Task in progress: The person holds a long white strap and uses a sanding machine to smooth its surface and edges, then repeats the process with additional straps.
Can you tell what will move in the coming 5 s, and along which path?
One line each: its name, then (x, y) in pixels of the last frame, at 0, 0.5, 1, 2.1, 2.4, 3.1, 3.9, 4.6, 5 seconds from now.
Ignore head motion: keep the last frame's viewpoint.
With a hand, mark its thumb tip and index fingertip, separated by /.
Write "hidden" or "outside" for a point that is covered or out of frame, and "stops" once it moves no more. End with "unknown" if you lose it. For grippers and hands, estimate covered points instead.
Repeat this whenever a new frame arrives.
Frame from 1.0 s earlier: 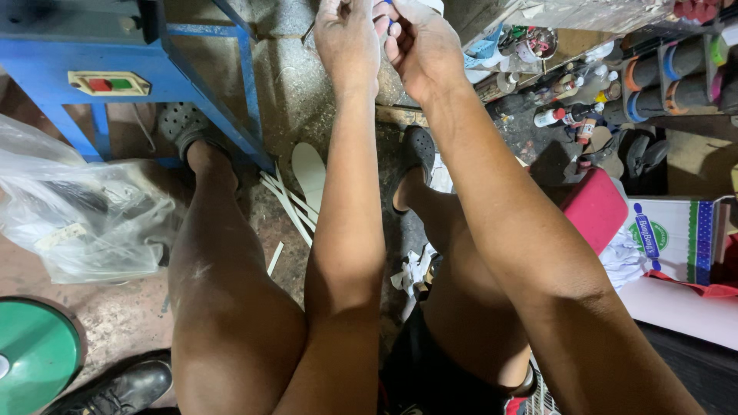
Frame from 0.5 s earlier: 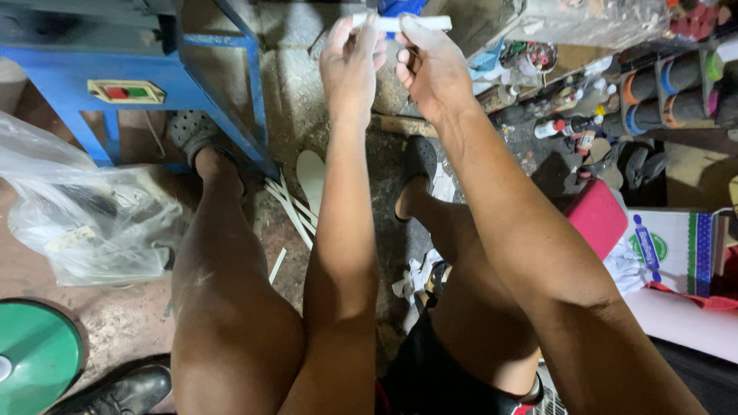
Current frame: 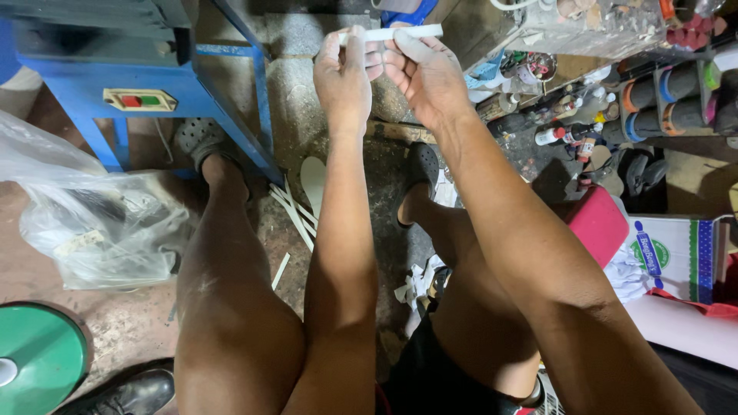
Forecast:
long white strap: (390, 35) (381, 20) (372, 12) (391, 15) (393, 14) (402, 21) (411, 29) (374, 24) (365, 14)
left hand: (356, 32)/(364, 33) (365, 22)/(372, 30) (356, 16)/(363, 31) (366, 18)/(372, 23) (367, 15)/(373, 24) (378, 22)/(382, 24) (392, 29)/(393, 30) (362, 28)/(366, 33) (363, 18)/(368, 27)
right hand: (402, 35)/(397, 29) (399, 24)/(395, 33) (394, 20)/(388, 22) (405, 23)/(401, 29) (408, 19)/(402, 26) (416, 28)/(412, 31) (420, 35)/(417, 41) (403, 26)/(399, 28) (400, 22)/(392, 30)

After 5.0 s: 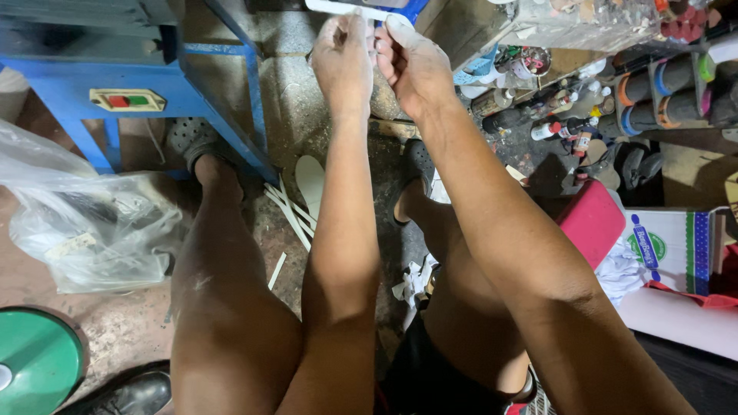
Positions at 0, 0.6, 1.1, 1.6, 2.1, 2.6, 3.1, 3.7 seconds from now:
long white strap: (359, 12) (356, 9) (387, 13) (398, 17) (394, 19) hidden hidden hidden
left hand: (357, 16)/(363, 25) (350, 2)/(361, 18) (367, 11)/(370, 2) (377, 14)/(382, 10) (365, 18)/(376, 23) (353, 12)/(375, 17) (358, 10)/(378, 22) (363, 11)/(372, 18)
right hand: (395, 20)/(386, 28) (395, 13)/(389, 18) (409, 19)/(402, 22) (418, 22)/(411, 23) (425, 22)/(416, 24) (421, 17)/(410, 23) (420, 18)/(411, 25) (428, 22)/(419, 25)

